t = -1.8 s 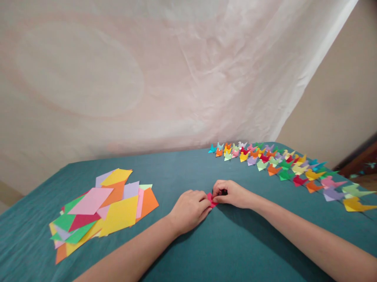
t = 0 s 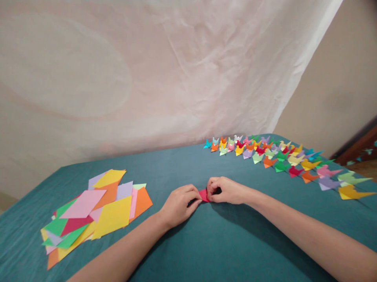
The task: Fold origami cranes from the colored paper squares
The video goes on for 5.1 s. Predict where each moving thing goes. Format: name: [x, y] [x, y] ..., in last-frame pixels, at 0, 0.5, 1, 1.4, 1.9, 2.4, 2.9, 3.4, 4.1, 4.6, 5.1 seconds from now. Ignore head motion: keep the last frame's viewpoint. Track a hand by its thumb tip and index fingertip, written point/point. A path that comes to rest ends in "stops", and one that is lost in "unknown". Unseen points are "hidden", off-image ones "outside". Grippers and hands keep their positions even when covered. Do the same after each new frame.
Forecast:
right hand: [213, 199]/[211, 202] [211, 201]/[210, 201] [208, 201]/[211, 201] [207, 199]/[210, 200] [207, 199]/[210, 198] [211, 198]/[211, 199] [211, 198]/[211, 200] [210, 199]/[210, 200] [210, 200]/[208, 200] [214, 199]/[208, 203] [221, 206]/[205, 202]

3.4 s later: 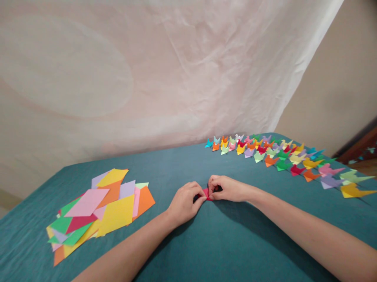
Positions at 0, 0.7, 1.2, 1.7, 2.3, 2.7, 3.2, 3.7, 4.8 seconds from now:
left hand: [206, 198]/[205, 201] [204, 197]/[205, 200] [205, 197]/[204, 199] [205, 197]/[204, 199] [206, 210]/[210, 198] [211, 218]/[210, 198] [210, 215]/[209, 198] stops
right hand: [212, 197]/[213, 198] [212, 198]/[210, 198] [216, 197]/[210, 201] [223, 204]/[207, 200] [221, 205]/[207, 201] [222, 205]/[208, 201] [221, 204]/[209, 201] [220, 204]/[208, 201] [224, 207]/[209, 202]

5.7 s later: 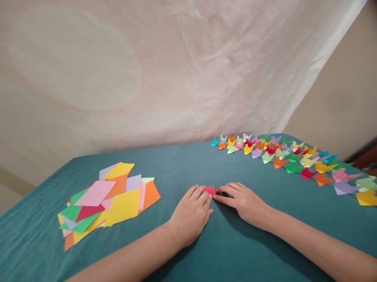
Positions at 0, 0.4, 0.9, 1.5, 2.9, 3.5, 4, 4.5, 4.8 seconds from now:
red folded origami paper: [210, 191] [209, 192] [209, 192] [210, 192] [212, 195] [209, 200] [210, 195] stops
left hand: [214, 211]/[214, 198] [211, 210]/[212, 197] [206, 207]/[206, 198] [209, 208]/[208, 199] [206, 203]/[209, 197] [206, 201]/[211, 193] [206, 203]/[212, 200] [206, 205]/[212, 202] [204, 203]/[214, 199]
right hand: [227, 201]/[213, 197] [227, 201]/[212, 197] [227, 201]/[212, 199] [227, 203]/[217, 202] [213, 188]/[207, 185] [217, 200]/[211, 203] [217, 198]/[212, 199] [214, 194]/[216, 199] [214, 194]/[217, 198]

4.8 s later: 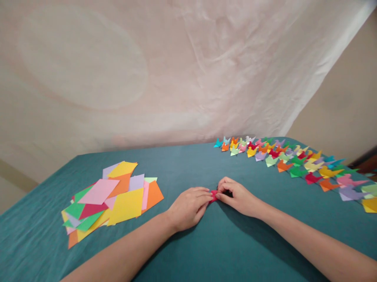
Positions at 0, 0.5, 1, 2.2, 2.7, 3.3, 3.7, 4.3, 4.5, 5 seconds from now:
left hand: [208, 205]/[218, 201] [203, 208]/[217, 201] [205, 215]/[217, 204] [207, 214]/[216, 204] [207, 213]/[217, 204] [201, 214]/[216, 206] [201, 213]/[215, 206] [200, 209]/[214, 203] [202, 215]/[216, 207] [203, 216]/[217, 204]

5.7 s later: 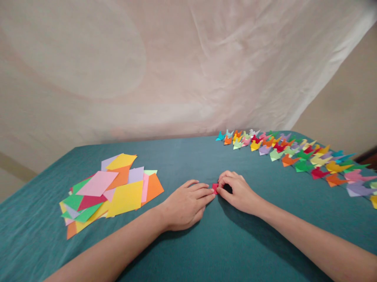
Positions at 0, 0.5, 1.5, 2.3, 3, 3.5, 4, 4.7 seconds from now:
left hand: [207, 207]/[218, 198] [209, 209]/[219, 196] [211, 209]/[219, 196] [210, 208]/[219, 198] [210, 208]/[216, 198] [204, 208]/[210, 205] [210, 208]/[217, 199] [212, 203]/[220, 199]
right hand: [219, 188]/[221, 191] [219, 188]/[221, 191] [218, 189]/[218, 174] [223, 186]/[222, 172] [223, 195]/[215, 192] [224, 194]/[216, 193] [223, 194]/[215, 192] [225, 184]/[216, 178]

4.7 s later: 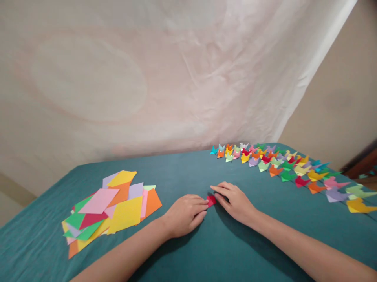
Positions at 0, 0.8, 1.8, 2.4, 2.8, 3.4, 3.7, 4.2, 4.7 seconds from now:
red folded origami paper: [211, 201] [214, 190] [218, 197] [216, 197] [212, 197] stops
left hand: [206, 214]/[214, 210] [213, 192]/[211, 195] [215, 196]/[217, 204] [212, 195]/[213, 199] [210, 190]/[210, 194] [212, 195]/[212, 198] [210, 192]/[209, 195] [208, 192]/[210, 191] [207, 195]/[214, 195]
right hand: [218, 196]/[211, 191] [214, 192]/[214, 194] [217, 196]/[217, 193] [218, 197]/[217, 196] [217, 196]/[217, 200] [215, 197]/[217, 202] [218, 192]/[219, 198] [219, 190]/[217, 188] [218, 198]/[214, 198]

